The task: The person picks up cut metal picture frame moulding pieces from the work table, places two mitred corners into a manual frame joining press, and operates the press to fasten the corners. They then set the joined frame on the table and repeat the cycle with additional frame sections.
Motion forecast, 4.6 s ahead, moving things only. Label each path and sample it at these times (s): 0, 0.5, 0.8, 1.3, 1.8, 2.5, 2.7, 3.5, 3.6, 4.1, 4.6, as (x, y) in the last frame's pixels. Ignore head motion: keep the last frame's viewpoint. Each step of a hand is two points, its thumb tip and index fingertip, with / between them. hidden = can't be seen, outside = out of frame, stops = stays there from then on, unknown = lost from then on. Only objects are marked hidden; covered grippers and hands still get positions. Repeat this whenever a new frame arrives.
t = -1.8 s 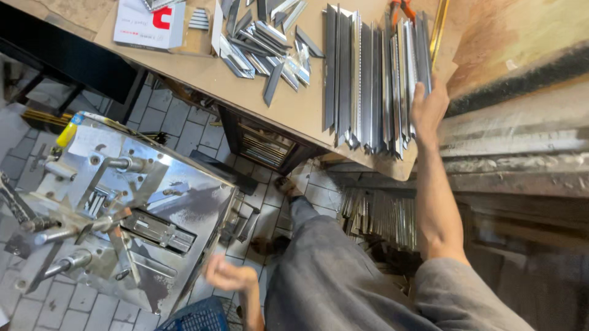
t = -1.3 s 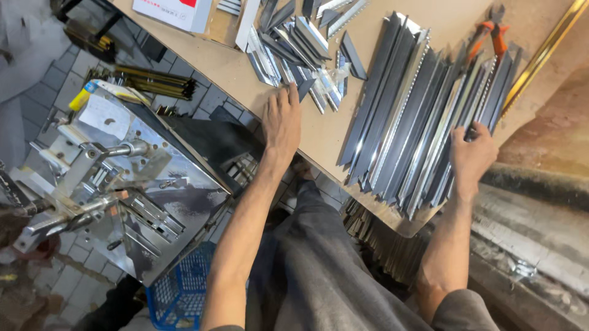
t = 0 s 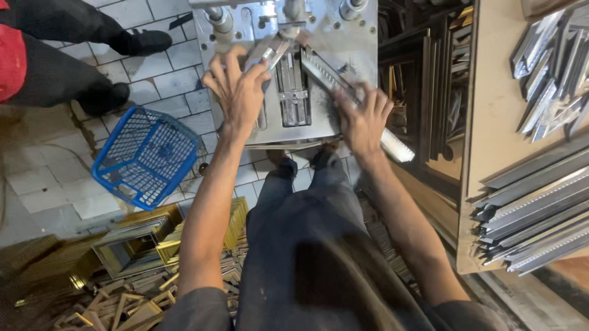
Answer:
short silver moulding piece: (268, 56) (264, 61) (269, 60) (267, 59) (269, 73) (266, 64) (266, 64) (266, 64) (266, 64) (272, 61) (280, 52)
long silver moulding piece: (355, 105) (346, 92) (349, 94) (350, 97) (335, 91) (342, 93) stops
short silver moulding piece: hidden hidden hidden hidden hidden hidden (533, 38) (231, 115) (232, 116) (275, 99) (272, 81)
long silver moulding piece: hidden hidden hidden hidden hidden (577, 217) (586, 222) (393, 151) (364, 114) (339, 126) (329, 112)
left hand: (264, 81)/(262, 71) (268, 78)/(260, 66) (270, 81)/(262, 71) (265, 78)/(258, 76) (250, 99)/(249, 100) (525, 48)/(533, 44) (530, 61)/(545, 47) (251, 134)/(248, 122) (241, 118)/(237, 113) (277, 72)/(267, 45) (276, 70)/(275, 57)
right hand: (329, 99)/(330, 84) (320, 78)/(321, 64) (319, 77)/(323, 67) (314, 77)/(318, 67) (405, 113)/(422, 100) (567, 221)/(574, 226) outside/(587, 223) (376, 143)/(377, 125) (346, 102)/(329, 81) (344, 132)/(330, 110) (328, 108)/(322, 92)

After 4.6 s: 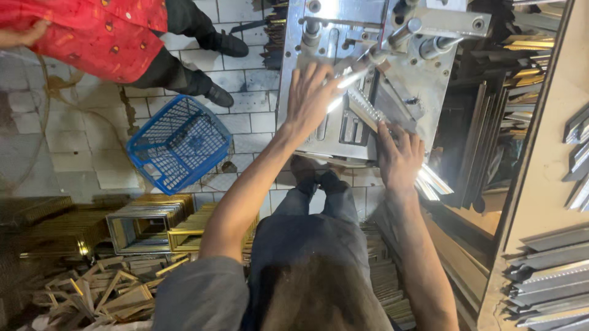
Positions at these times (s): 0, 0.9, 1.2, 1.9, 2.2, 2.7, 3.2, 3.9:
short silver moulding piece: (351, 78) (351, 67) (347, 69) (340, 74) (342, 74) (340, 66) (344, 74) (354, 70)
long silver moulding piece: (410, 129) (411, 138) (412, 141) (409, 117) (408, 118) (409, 115) (409, 119) (392, 138)
short silver moulding piece: (334, 103) (333, 113) (332, 116) (322, 115) (323, 116) (325, 106) (328, 113) (281, 139)
long silver moulding piece: (391, 143) (387, 144) (399, 155) (388, 147) (388, 147) (388, 147) (388, 147) (341, 182)
left hand: (340, 94)/(343, 82) (350, 79)/(346, 65) (342, 94)/(356, 84) (337, 87)/(334, 75) (338, 88)/(335, 77) (340, 80)/(331, 68) (333, 92)/(332, 89) (334, 165)/(335, 163)
right hand: (382, 138)/(381, 122) (380, 137)/(381, 125) (400, 154)/(399, 128) (380, 100)/(383, 87) (379, 101)/(384, 89) (384, 93)/(387, 83) (381, 105)/(382, 93) (380, 117)/(375, 89)

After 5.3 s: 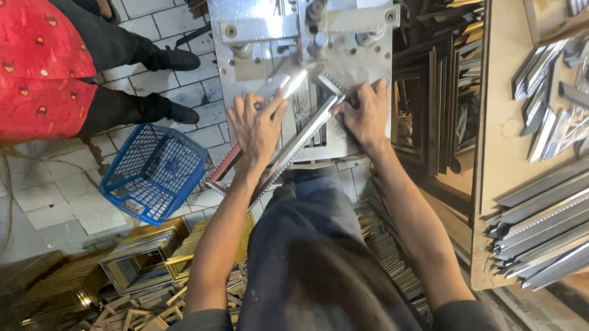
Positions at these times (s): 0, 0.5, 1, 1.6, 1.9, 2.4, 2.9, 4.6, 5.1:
short silver moulding piece: (329, 86) (326, 76) (332, 104) (336, 103) (327, 93) (324, 78) (324, 76) (360, 34) hidden
long silver moulding piece: (294, 150) (297, 136) (274, 158) (291, 155) (295, 152) (290, 140) (295, 137) (365, 135) (484, 7)
short silver moulding piece: (221, 190) (222, 183) (200, 183) (217, 195) (221, 197) (220, 183) (219, 184) (468, 203) hidden
long silver moulding piece: (256, 127) (255, 120) (252, 124) (252, 131) (258, 127) (254, 118) (255, 117) (425, 100) outside
left hand: (285, 105)/(281, 92) (286, 94)/(283, 78) (220, 192)/(216, 185) (329, 81)/(318, 79) (278, 120)/(274, 106) (281, 102)/(277, 87) (284, 99)/(279, 85) (229, 155)/(210, 144) (281, 135)/(271, 123)
right hand: (334, 106)/(351, 97) (339, 99)/(342, 83) (326, 125)/(336, 94) (335, 127)/(343, 84) (329, 120)/(339, 96) (328, 105)/(332, 85) (333, 102)/(334, 81) (419, 187)/(434, 176) unknown

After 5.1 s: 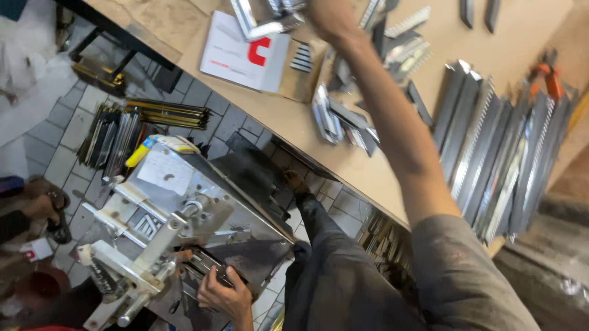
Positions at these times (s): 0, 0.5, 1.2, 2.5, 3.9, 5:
long silver moulding piece: (262, 87) outside hidden hidden hidden hidden
long silver moulding piece: (252, 58) outside hidden hidden hidden hidden
short silver moulding piece: hidden hidden (277, 282) (203, 252) (193, 241) hidden
long silver moulding piece: hidden hidden hidden (295, 243) (248, 234) (438, 32)
left hand: (230, 266)/(215, 266) (229, 246)/(209, 245) (278, 291)/(272, 284) (211, 266)/(203, 263) (202, 253)/(194, 257) (184, 282)/(168, 280)

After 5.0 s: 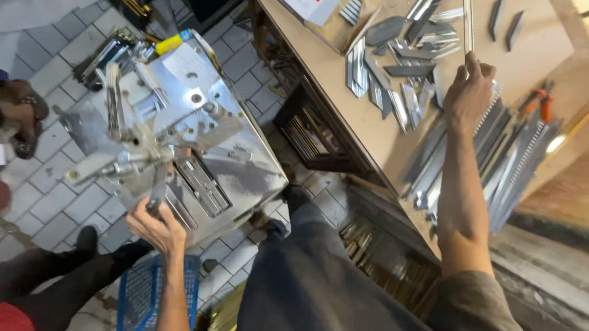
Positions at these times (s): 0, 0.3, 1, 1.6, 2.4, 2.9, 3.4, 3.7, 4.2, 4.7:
long silver moulding piece: (468, 37) (443, 39) stops
short silver moulding piece: (158, 188) (154, 204) (137, 205) (243, 228) (210, 242) (186, 179) (181, 165) (176, 166) (185, 164) (172, 183)
long silver moulding piece: hidden hidden outside hidden hidden (281, 177) (256, 161) (254, 156) (258, 159) (234, 160)
left hand: (165, 202)/(148, 197) (163, 203)/(147, 201) (143, 204)/(124, 198) (238, 228)/(259, 218) (225, 253)/(220, 245) (190, 194)/(185, 187) (188, 182)/(175, 176) (183, 173)/(169, 172) (189, 178)/(179, 177) (186, 195)/(179, 197)
right hand: (459, 72)/(468, 56) (382, 86)/(390, 71) outside (347, 185)/(342, 169) unknown

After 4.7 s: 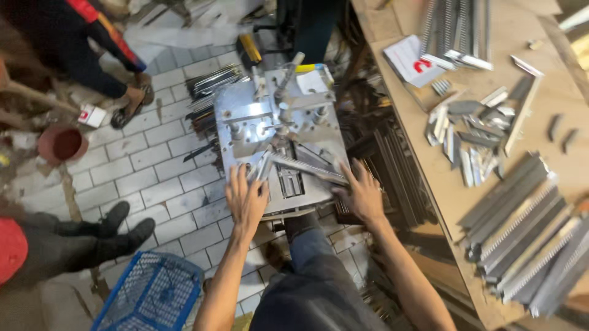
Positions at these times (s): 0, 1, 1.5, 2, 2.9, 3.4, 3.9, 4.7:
short silver moulding piece: (526, 66) (416, 94) (359, 108) (289, 157) (300, 154) (294, 149) (293, 145) (302, 169)
long silver moulding piece: (522, 115) (511, 113) (351, 164) (289, 211) (290, 210) (279, 195) (276, 185) (258, 221)
short silver moulding piece: (262, 170) (257, 290) (231, 270) (208, 297) (218, 252) (220, 246) (216, 247) (192, 240)
long silver moulding piece: (315, 170) (301, 244) (292, 229) (265, 263) (248, 192) (251, 190) (249, 196) (243, 188)
left hand: (265, 185)/(259, 185) (308, 238)/(312, 220) (310, 226)/(305, 209) (282, 265)/(273, 258) (267, 188)/(265, 174) (272, 174)/(267, 161) (272, 176)/(268, 168) (203, 264)/(204, 255)
right hand: (335, 190)/(344, 163) (509, 128)/(516, 130) (330, 207)/(317, 209) (303, 197)/(310, 173) (311, 189)/(314, 173) (302, 178)/(313, 153) (304, 180)/(316, 161) (303, 184)/(310, 159)

